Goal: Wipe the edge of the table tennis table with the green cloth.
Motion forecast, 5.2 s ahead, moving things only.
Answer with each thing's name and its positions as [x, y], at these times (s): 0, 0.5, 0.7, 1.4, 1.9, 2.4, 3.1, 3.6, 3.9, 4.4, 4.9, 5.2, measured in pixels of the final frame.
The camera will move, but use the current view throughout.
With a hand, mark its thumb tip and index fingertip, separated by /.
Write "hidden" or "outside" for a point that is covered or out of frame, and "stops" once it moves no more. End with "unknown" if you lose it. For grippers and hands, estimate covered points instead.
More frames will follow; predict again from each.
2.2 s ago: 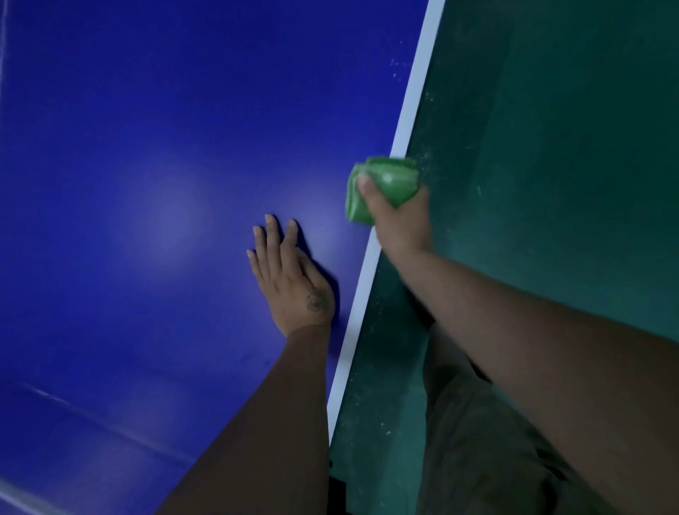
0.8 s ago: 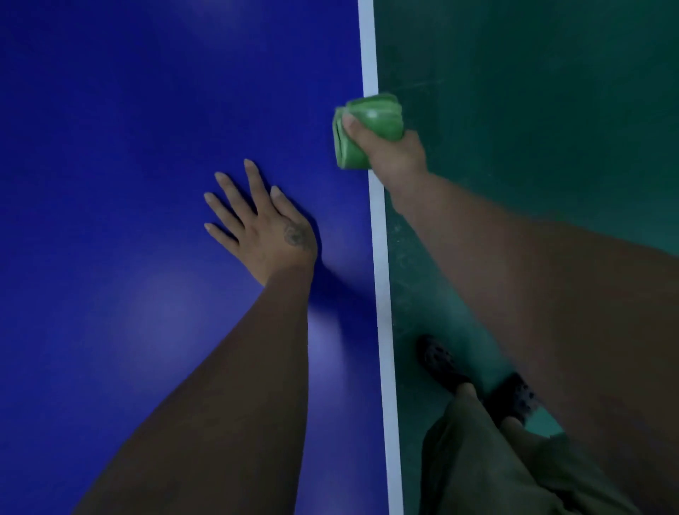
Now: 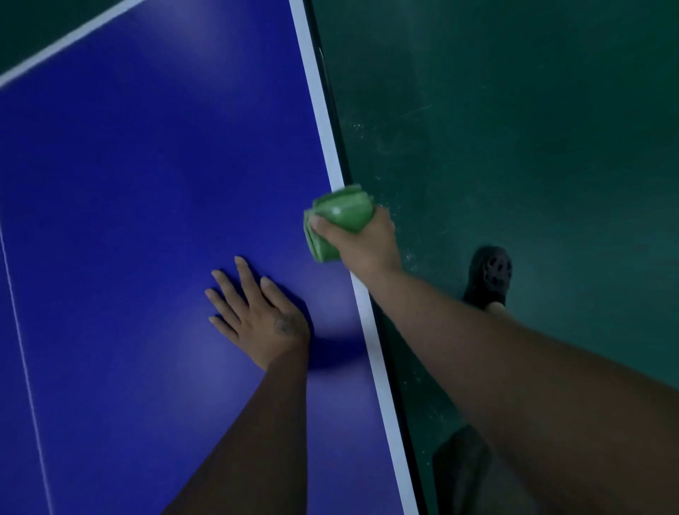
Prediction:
folded green cloth: [338, 221] [349, 235] [345, 231] outside [314, 98] outside outside outside outside outside outside [142, 12]
left hand: [259, 284]/[233, 265] [257, 180]/[227, 164] [242, 68]/[215, 53] [224, 62]/[205, 45] [224, 63]/[204, 46] [225, 61]/[204, 44] [229, 74]/[206, 54] [223, 65]/[207, 55] [221, 68]/[201, 56] [145, 70]/[129, 107] [144, 74]/[128, 108] [139, 69]/[123, 105]
right hand: [310, 220]/[350, 207] [320, 239]/[366, 206] [321, 229]/[365, 203] outside [287, 94]/[327, 80] outside outside outside outside outside outside/[177, 0] [124, 7]/[149, 17]

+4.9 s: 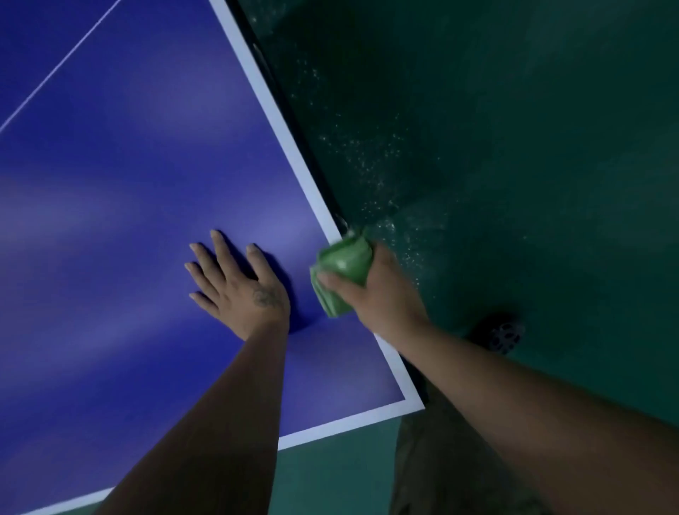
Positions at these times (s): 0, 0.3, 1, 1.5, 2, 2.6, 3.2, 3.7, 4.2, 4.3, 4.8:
folded green cloth: [342, 273] [321, 221] [285, 143] [331, 235] [249, 72] [302, 179] outside [236, 32] outside outside outside
left hand: [247, 251]/[209, 239] [247, 249]/[209, 236] [244, 248]/[204, 237] [246, 250]/[205, 237] [248, 253]/[209, 242] [156, 21]/[118, 25] [150, 21]/[112, 23] [153, 26]/[116, 25] outside outside outside
right hand: [319, 277]/[357, 246] [295, 231]/[341, 201] [251, 138]/[303, 134] [299, 236]/[339, 214] [215, 61]/[270, 63] [278, 176]/[305, 158] outside [200, 20]/[247, 30] outside outside outside

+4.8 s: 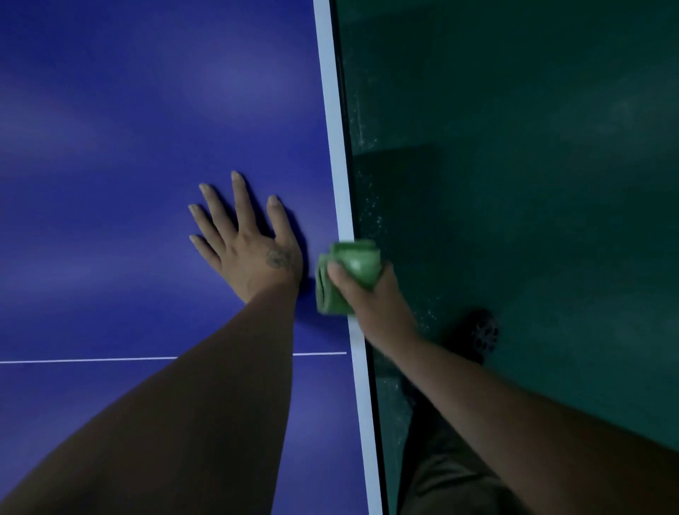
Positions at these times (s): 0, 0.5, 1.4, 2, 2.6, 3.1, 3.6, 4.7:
folded green cloth: [348, 276] [334, 155] [331, 146] [318, 46] [321, 43] outside outside outside
left hand: [269, 203]/[228, 180] [268, 204]/[229, 181] [260, 209]/[230, 183] [254, 197]/[224, 173] outside outside outside outside
right hand: [326, 265]/[351, 262] [306, 147]/[350, 152] [307, 139]/[348, 132] [292, 8]/[336, 47] [295, 32]/[335, 13] outside outside outside

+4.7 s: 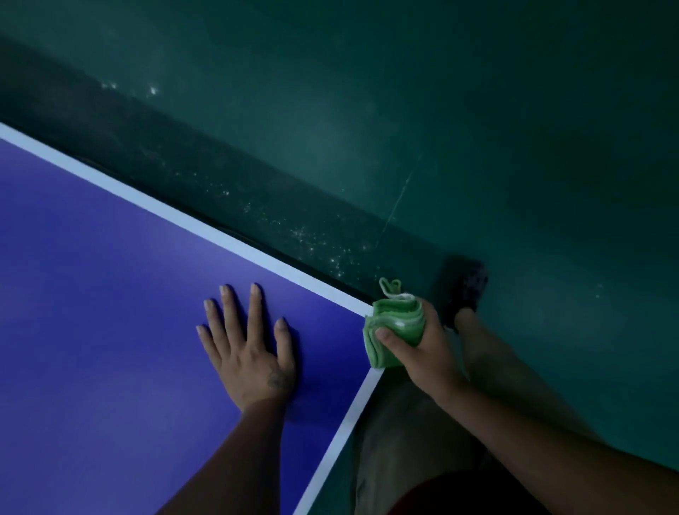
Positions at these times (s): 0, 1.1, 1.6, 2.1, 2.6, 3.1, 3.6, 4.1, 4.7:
folded green cloth: [394, 329] [279, 276] [283, 270] [112, 186] [160, 211] [51, 155] outside outside outside
left hand: [272, 321]/[246, 290] [152, 264]/[112, 280] [154, 264]/[112, 280] [161, 267]/[119, 283] [34, 205]/outside outside outside stops
right hand: [377, 331]/[398, 297] [259, 285]/[278, 243] [258, 273]/[282, 249] [70, 185]/[132, 172] [118, 209]/[175, 188] [7, 153]/[70, 144] outside outside/[11, 113] outside

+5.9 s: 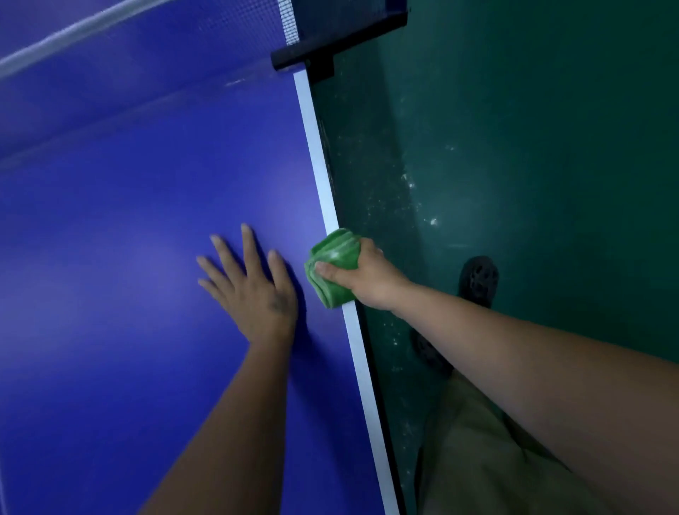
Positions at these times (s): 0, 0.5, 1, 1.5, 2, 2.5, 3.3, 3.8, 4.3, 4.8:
folded green cloth: [333, 267] [331, 235] [305, 94] [303, 120] [276, 80] [224, 99] [304, 123] [308, 130] [446, 102] outside
left hand: [267, 258]/[239, 235] [246, 145]/[214, 130] [247, 146]/[216, 131] [241, 153]/[214, 133] [231, 152]/[208, 137] [214, 172]/[196, 155] [238, 181]/[212, 163] [238, 181]/[215, 165] [254, 134]/[210, 134] [420, 121]/[400, 101]
right hand: [314, 262]/[351, 239] [311, 218]/[343, 218] [284, 82]/[316, 93] [280, 112]/[320, 108] [262, 103]/[273, 62] [228, 122]/[220, 91] [307, 153]/[305, 114] [289, 113]/[314, 115] [433, 85]/[444, 90] outside

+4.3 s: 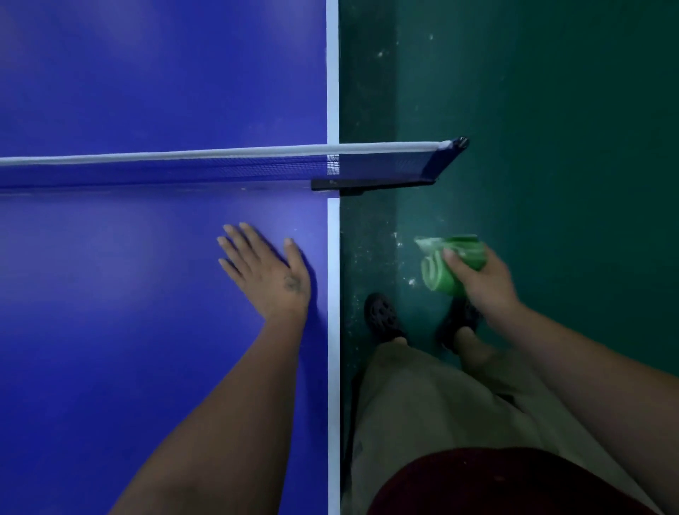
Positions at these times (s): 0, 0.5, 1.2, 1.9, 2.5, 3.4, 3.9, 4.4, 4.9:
folded green cloth: [451, 262] [547, 205] [556, 94] [364, 120] [330, 84] [332, 70] outside outside outside
left hand: [282, 242]/[240, 229] [428, 287]/[415, 261] [381, 53]/[377, 42] [273, 68]/[247, 44] [265, 75]/[246, 48] outside outside stops
right hand: [444, 248]/[451, 249] [547, 188]/[540, 192] [572, 70]/[551, 85] [363, 105]/[373, 115] [323, 67]/[343, 79] [324, 33]/[349, 78] outside outside outside

